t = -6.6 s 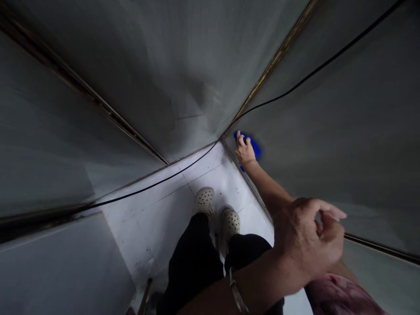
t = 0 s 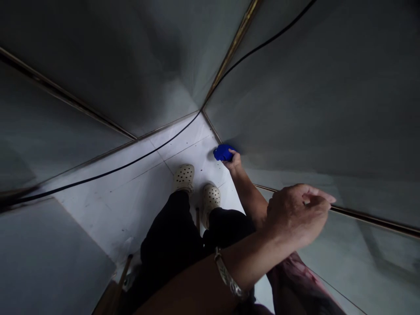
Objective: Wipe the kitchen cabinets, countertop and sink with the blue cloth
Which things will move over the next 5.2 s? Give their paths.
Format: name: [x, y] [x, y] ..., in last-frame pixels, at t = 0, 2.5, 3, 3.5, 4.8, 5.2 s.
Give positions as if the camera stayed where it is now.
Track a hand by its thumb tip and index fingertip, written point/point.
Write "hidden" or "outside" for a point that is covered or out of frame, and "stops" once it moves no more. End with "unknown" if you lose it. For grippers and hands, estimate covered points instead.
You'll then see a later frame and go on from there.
blue cloth: [224, 153] [229, 130] [283, 168] [308, 238] [312, 298] [294, 263]
left hand: [324, 200]/[334, 204] [309, 183]/[321, 184] [294, 151]/[298, 141] [304, 225]/[287, 216] unknown
right hand: [227, 147]/[228, 147] [233, 127]/[233, 122] [295, 172]/[295, 164] [338, 256]/[333, 231] [345, 314]/[327, 278] [329, 280]/[313, 259]

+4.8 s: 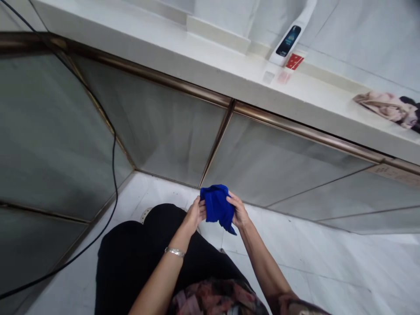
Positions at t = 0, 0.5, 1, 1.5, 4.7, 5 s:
blue cloth: [217, 207] [216, 202] [221, 204] [224, 203] [222, 128] [240, 127]
right hand: [227, 198]/[222, 192] [234, 193]/[231, 192] [245, 181]/[241, 176] [240, 189]/[238, 181] [208, 140]/[209, 132] [225, 137]/[226, 126]

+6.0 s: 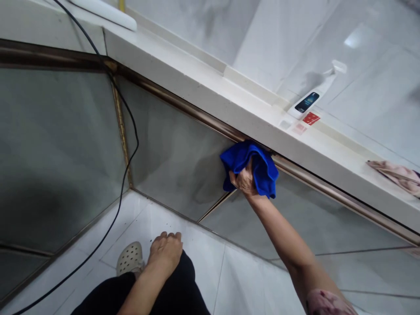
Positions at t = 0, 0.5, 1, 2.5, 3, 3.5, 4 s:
blue cloth: [250, 166] [190, 130] [174, 122] [249, 168] [247, 164] [227, 152] [231, 157]
right hand: [231, 169]/[233, 158] [173, 134]/[170, 111] [162, 128]/[152, 111] [235, 173]/[239, 161] [230, 166]/[237, 157] [212, 158]/[213, 147] [220, 161]/[222, 146]

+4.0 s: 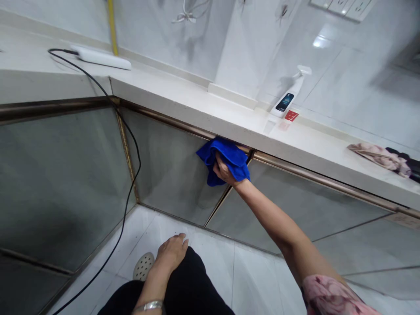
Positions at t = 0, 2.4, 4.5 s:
blue cloth: [224, 159] [167, 138] [203, 153]
left hand: [184, 239]/[185, 237] [187, 247]/[188, 243] [185, 246]/[186, 243]
right hand: [215, 164]/[215, 151] [158, 145]/[152, 128] [193, 158]/[192, 142]

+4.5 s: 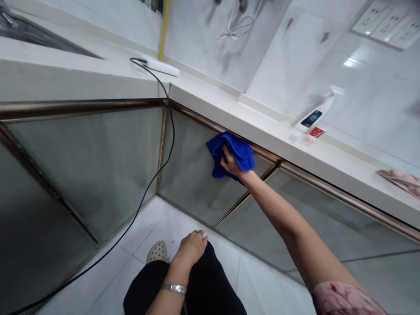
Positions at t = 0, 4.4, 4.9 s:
blue cloth: [231, 154] [312, 199] [306, 196]
right hand: [222, 157]/[222, 143] [290, 195]/[295, 187] [295, 191]/[300, 180]

